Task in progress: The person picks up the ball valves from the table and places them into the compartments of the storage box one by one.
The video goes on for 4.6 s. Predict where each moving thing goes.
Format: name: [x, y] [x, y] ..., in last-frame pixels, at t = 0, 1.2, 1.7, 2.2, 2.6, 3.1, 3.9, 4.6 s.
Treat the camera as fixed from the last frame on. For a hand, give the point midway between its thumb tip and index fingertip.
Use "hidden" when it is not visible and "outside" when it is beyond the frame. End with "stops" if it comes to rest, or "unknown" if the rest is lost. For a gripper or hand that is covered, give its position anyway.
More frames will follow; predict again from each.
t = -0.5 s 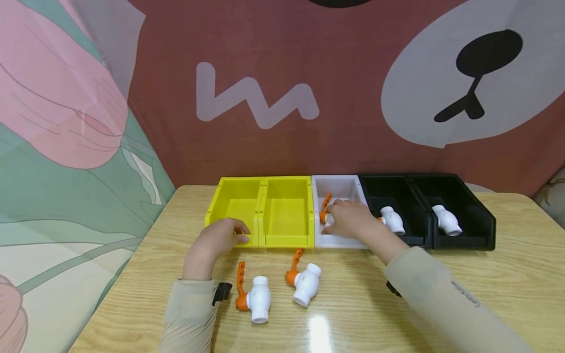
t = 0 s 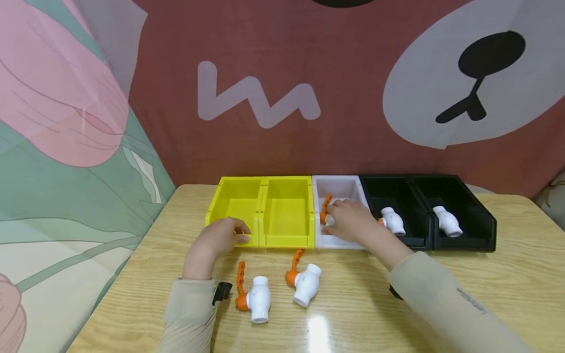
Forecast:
right hand: [327, 223] [336, 231] [357, 236] [376, 235] [396, 228] [416, 220] [438, 216] [447, 226]

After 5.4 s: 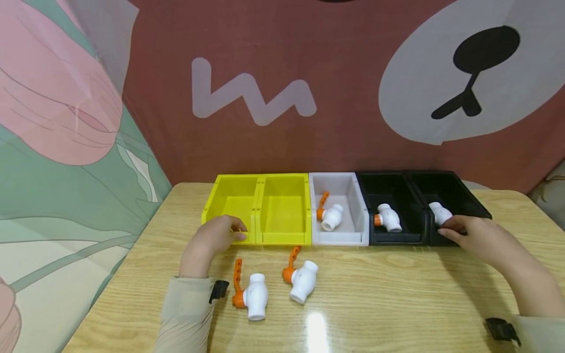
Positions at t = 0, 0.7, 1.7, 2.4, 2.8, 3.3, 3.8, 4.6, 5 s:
left hand: [247, 236] [247, 236] [248, 237] [249, 237] [247, 240] [243, 251] [246, 269] [267, 288] [275, 301]

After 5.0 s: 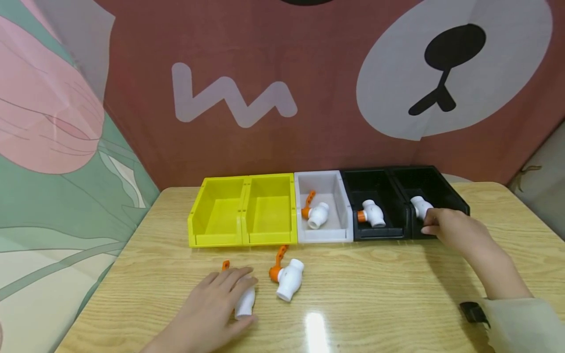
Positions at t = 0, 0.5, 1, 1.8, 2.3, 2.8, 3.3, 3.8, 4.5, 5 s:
white ball valve with orange handle: [242, 295] [242, 295] [243, 296] [245, 300] [247, 296] [255, 285] [267, 267] [269, 250] [276, 230] [273, 216]
left hand: [262, 300] [263, 300] [261, 303] [263, 309] [264, 305] [271, 294] [283, 275] [285, 259] [290, 239] [287, 224]

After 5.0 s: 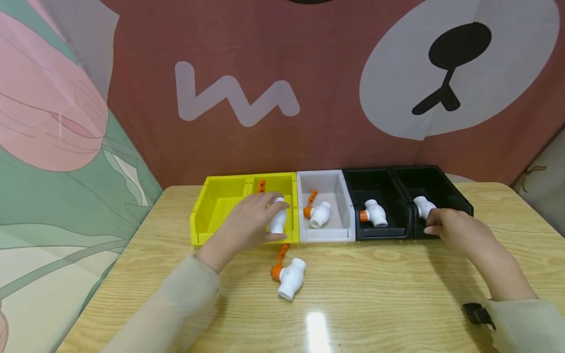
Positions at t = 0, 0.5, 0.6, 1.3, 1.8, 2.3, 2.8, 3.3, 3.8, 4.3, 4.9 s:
left hand: [289, 223] [288, 216] [288, 216] [286, 214] [289, 218] [290, 220] [291, 220] [291, 215] [287, 218] [289, 227] [299, 257]

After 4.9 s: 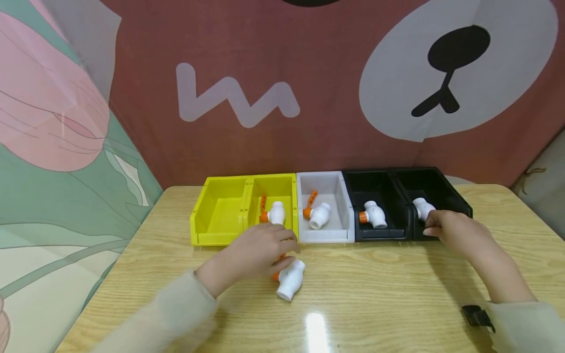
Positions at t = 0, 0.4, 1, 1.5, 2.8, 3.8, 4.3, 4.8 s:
white ball valve with orange handle: [289, 278] [289, 278] [289, 278] [290, 279] [281, 299] [240, 288] [228, 287] [216, 267]
left hand: [298, 257] [301, 274] [308, 291] [305, 291] [292, 316] [254, 303] [241, 300] [229, 279]

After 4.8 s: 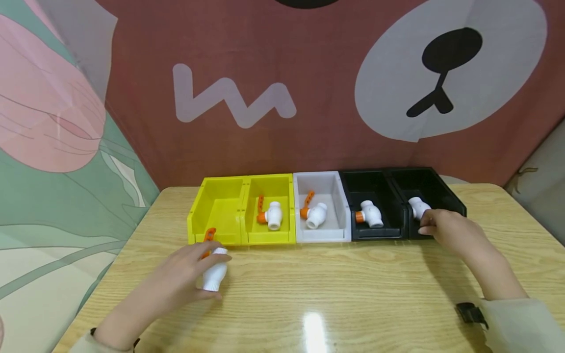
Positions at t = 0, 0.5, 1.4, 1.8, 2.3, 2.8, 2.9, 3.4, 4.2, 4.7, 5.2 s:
white ball valve with orange handle: [213, 268] [212, 249] [210, 225] [212, 216] [215, 208] [218, 207] [218, 207] [222, 208] [226, 216] [226, 217] hidden
left hand: [227, 280] [225, 259] [223, 233] [225, 224] [229, 216] [231, 214] [231, 214] [233, 213] [236, 221] [238, 220] unknown

